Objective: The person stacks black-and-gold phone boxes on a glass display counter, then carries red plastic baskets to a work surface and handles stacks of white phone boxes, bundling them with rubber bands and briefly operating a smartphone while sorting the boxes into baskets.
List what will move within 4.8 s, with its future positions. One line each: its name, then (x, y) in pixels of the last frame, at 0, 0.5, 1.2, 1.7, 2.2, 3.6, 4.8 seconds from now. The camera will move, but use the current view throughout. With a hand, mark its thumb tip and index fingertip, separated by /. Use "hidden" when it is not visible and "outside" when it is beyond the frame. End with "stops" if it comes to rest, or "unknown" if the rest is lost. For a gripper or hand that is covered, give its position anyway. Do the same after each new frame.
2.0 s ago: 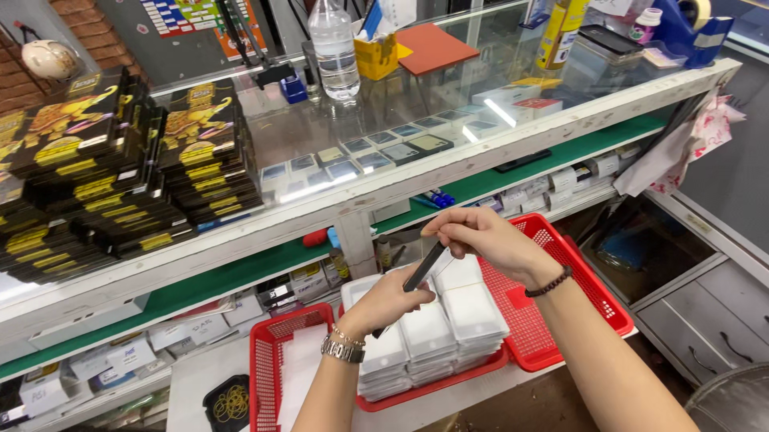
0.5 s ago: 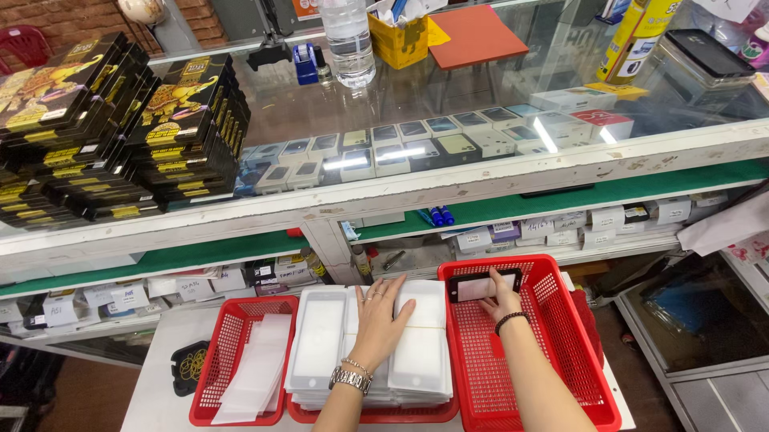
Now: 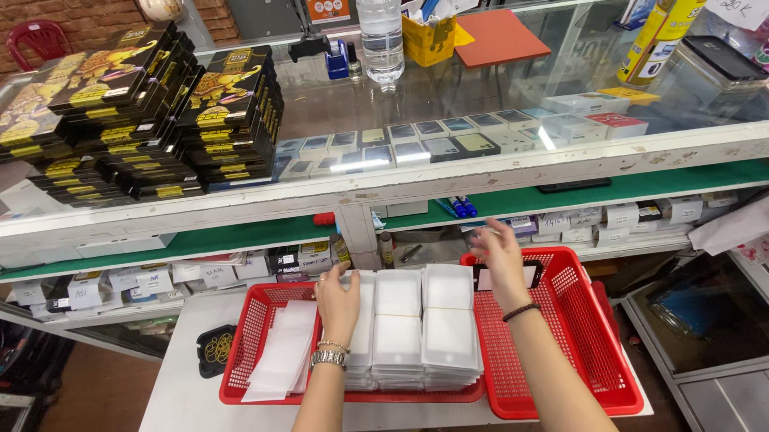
black-framed screen protector: hidden hidden hidden hidden hidden (323, 292) (387, 324)
white protective sleeve: (354, 318) (350, 315) (325, 309) (327, 323) (318, 322) (309, 312) (294, 345)
left hand: (356, 272)/(347, 264) (356, 302)/(336, 295) (332, 287)/(333, 280) (344, 298)/(347, 292) (337, 302)/(343, 295) (328, 291)/(340, 288) (295, 332)/(289, 308)
right hand: (487, 233)/(487, 223) (379, 302)/(378, 297) (373, 312)/(379, 300) (334, 327)/(360, 298) (316, 333)/(340, 301) (335, 325)/(335, 312) (334, 318)/(352, 288)

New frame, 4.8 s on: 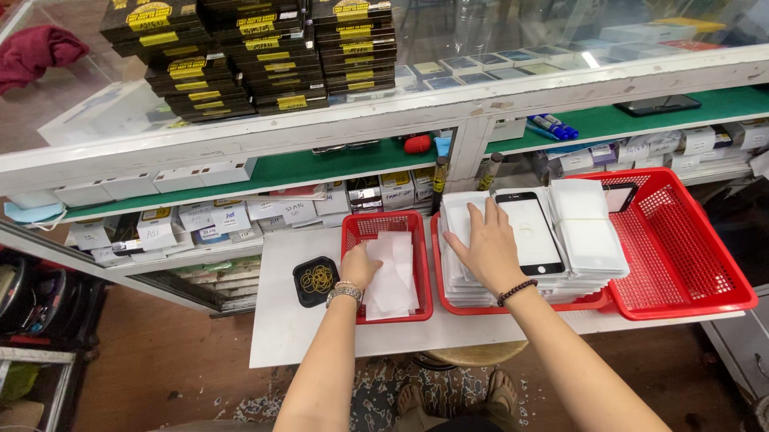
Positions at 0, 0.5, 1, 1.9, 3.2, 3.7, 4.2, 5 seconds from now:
black-framed screen protector: hidden hidden (407, 229) (540, 212) (526, 238) (526, 238) (526, 238) hidden
black-framed screen protector: hidden hidden hidden hidden (414, 240) (441, 254) (529, 216) (512, 233)
white protective sleeve: (463, 228) (473, 231) (408, 232) (386, 266) (394, 300) (394, 300) hidden hidden
white protective sleeve: hidden hidden (474, 232) (474, 232) (414, 240) (442, 266) (392, 271) (394, 261)
left hand: (380, 264)/(369, 243) (438, 209)/(444, 220) (402, 207)/(406, 207) (385, 262)/(365, 255) (411, 209)/(413, 209) (449, 249)/(449, 250) (393, 246)/(376, 242) (499, 221)/(482, 207)
right hand: (453, 238)/(471, 208) (443, 239)/(449, 215) (420, 250)/(413, 249) (536, 168)/(543, 162) (430, 258)/(424, 250) (454, 214)/(450, 216) (533, 181)/(548, 163) (515, 226)/(532, 210)

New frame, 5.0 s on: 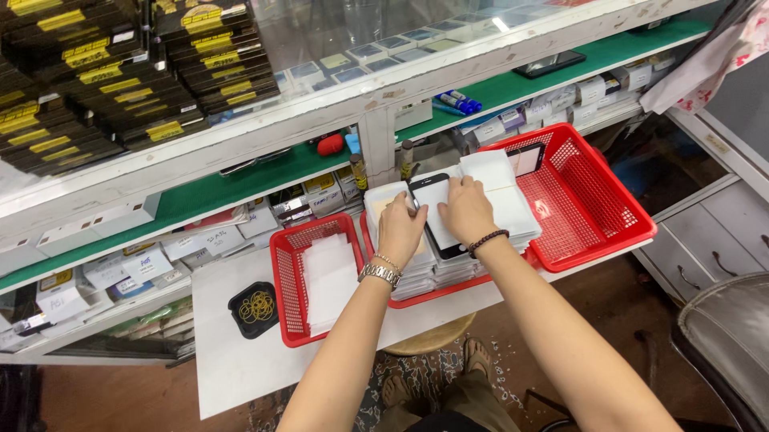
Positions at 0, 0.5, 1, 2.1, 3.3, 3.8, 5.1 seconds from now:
bundle of black-framed screen protectors: (524, 161) (524, 161) (524, 161) (506, 186) (578, 192) (566, 188) (567, 204)
black-framed screen protector: (440, 215) (451, 180) (490, 156) (509, 173) hidden hidden hidden
left hand: (424, 206)/(407, 195) (440, 173)/(428, 161) (489, 154)/(487, 149) (509, 145)/(515, 149) (608, 171)/(599, 191) (593, 186)/(582, 177) (570, 227)/(550, 192)
right hand: (441, 207)/(454, 188) (454, 174)/(463, 154) (501, 169)/(489, 156) (521, 183)/(514, 172) (611, 161)/(608, 181) (626, 145)/(603, 143) (574, 219)/(573, 172)

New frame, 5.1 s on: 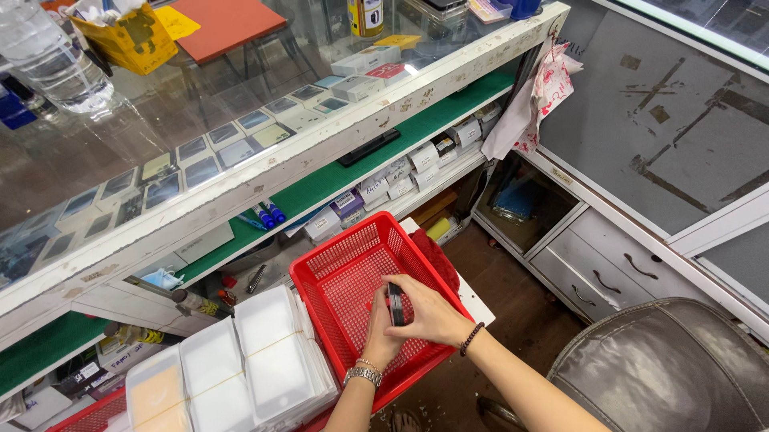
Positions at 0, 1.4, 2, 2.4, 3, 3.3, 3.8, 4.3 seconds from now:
bundle of black-framed screen protectors: (395, 305) (406, 282) (401, 264) (382, 262) (349, 268) (341, 264) stops
banded bundle of white sleeved protectors: (282, 350) (282, 350) (282, 350) (282, 350) (282, 350) (282, 350) (282, 350) (264, 353)
left hand: (411, 322)/(389, 283) (416, 292)/(421, 278) (410, 263)/(423, 266) (389, 282)/(358, 223) (308, 254)/(298, 234) (282, 281)/(280, 295) (274, 282)/(274, 288) (264, 316)/(251, 292)
right hand: (387, 337)/(383, 277) (449, 194)/(418, 227) (422, 251)/(411, 250) (396, 269)/(378, 246) (366, 262)/(361, 254) (359, 257)/(346, 243) (309, 279)/(316, 287) (291, 322)/(302, 303)

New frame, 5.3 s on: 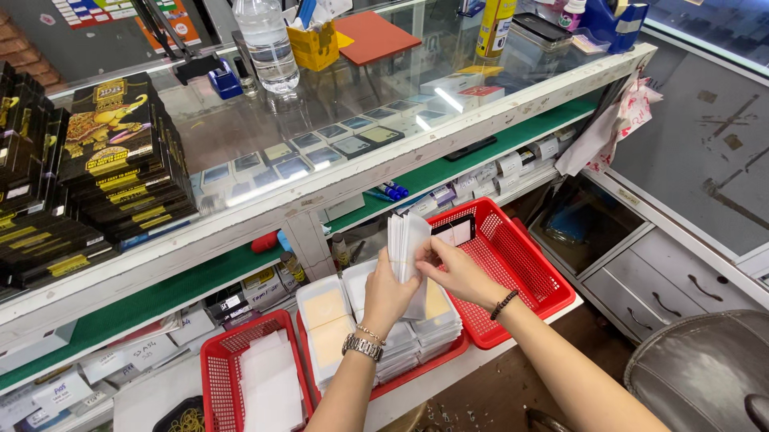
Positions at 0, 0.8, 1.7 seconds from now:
banded bundle of white sleeved protectors: (408, 258) (402, 267) (426, 279)
right hand: (418, 271)/(421, 263) (409, 271)/(414, 273) (426, 246)/(416, 247)

